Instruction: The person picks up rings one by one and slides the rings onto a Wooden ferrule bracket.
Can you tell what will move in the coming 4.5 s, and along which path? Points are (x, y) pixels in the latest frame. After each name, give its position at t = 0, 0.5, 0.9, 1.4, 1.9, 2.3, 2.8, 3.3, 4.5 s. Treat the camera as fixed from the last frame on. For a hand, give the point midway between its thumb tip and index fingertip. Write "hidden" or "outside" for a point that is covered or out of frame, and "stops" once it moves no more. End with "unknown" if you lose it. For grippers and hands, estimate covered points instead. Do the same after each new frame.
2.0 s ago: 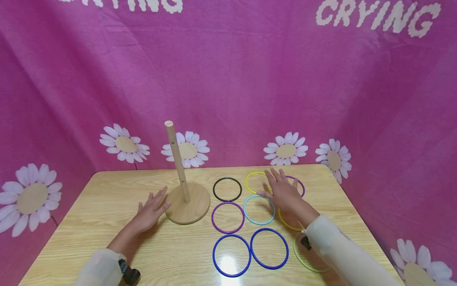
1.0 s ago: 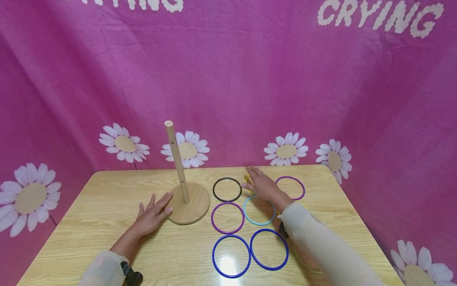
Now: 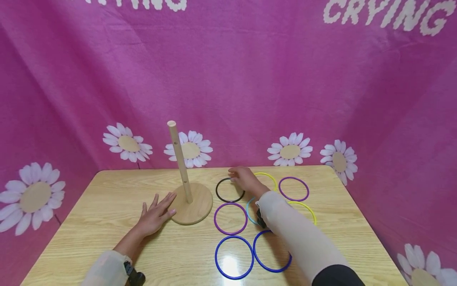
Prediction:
black plastic ring: (230, 190) (230, 190) (230, 190) (230, 189) (230, 185) (229, 180) (223, 169) (216, 152) (184, 122)
right hand: (233, 174) (232, 176) (232, 178) (233, 176) (235, 174) (233, 169) (229, 158) (225, 143) (197, 113)

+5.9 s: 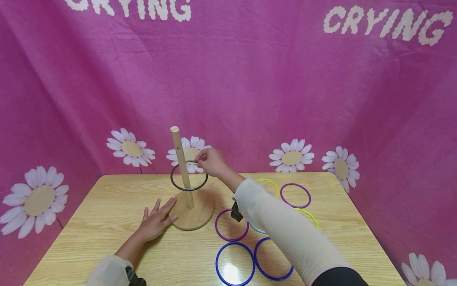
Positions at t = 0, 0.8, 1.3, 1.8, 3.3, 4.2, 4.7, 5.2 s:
black plastic ring: (189, 176) (194, 198) (194, 204) stops
right hand: (201, 163) (207, 184) (209, 192) (208, 193) (223, 197) (231, 207) stops

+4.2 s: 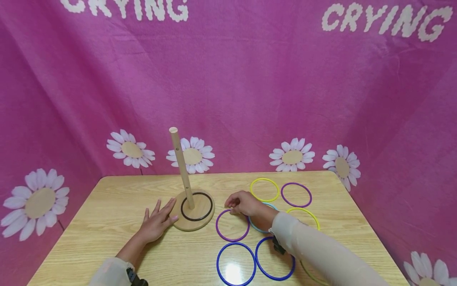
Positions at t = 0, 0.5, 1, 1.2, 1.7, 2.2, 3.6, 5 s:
purple plastic ring: (233, 225) (233, 225) (231, 223) (229, 221) (227, 214) (221, 194) (191, 134) (192, 177)
right hand: (232, 207) (231, 207) (231, 205) (231, 204) (230, 198) (225, 180) (199, 121) (202, 163)

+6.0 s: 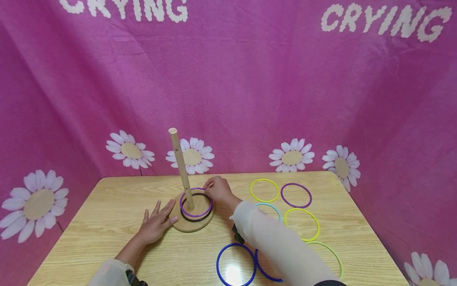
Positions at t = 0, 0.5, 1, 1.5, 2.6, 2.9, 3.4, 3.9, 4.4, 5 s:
right hand: (210, 189) (211, 193) (211, 194) (212, 194) (220, 211) (225, 221) (231, 233) stops

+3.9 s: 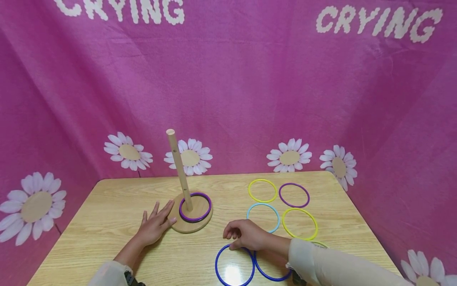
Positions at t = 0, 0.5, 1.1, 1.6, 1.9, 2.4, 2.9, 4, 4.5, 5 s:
dark blue plastic ring: (235, 265) (234, 262) (230, 258) (228, 252) (223, 236) (212, 203) (200, 171) (185, 149) (189, 168) (192, 187)
right hand: (230, 239) (230, 238) (229, 236) (228, 230) (225, 215) (216, 185) (206, 154) (199, 137) (203, 156) (205, 174)

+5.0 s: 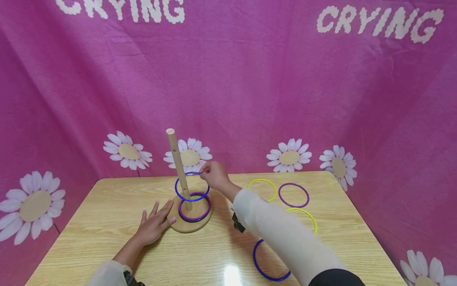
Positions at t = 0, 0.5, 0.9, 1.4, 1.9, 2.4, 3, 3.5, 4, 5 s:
dark blue plastic ring: (192, 187) (194, 202) (195, 205) stops
right hand: (205, 174) (206, 188) (209, 192) (210, 193) (209, 192) (214, 187) (229, 184) (250, 179) (262, 176) (266, 178)

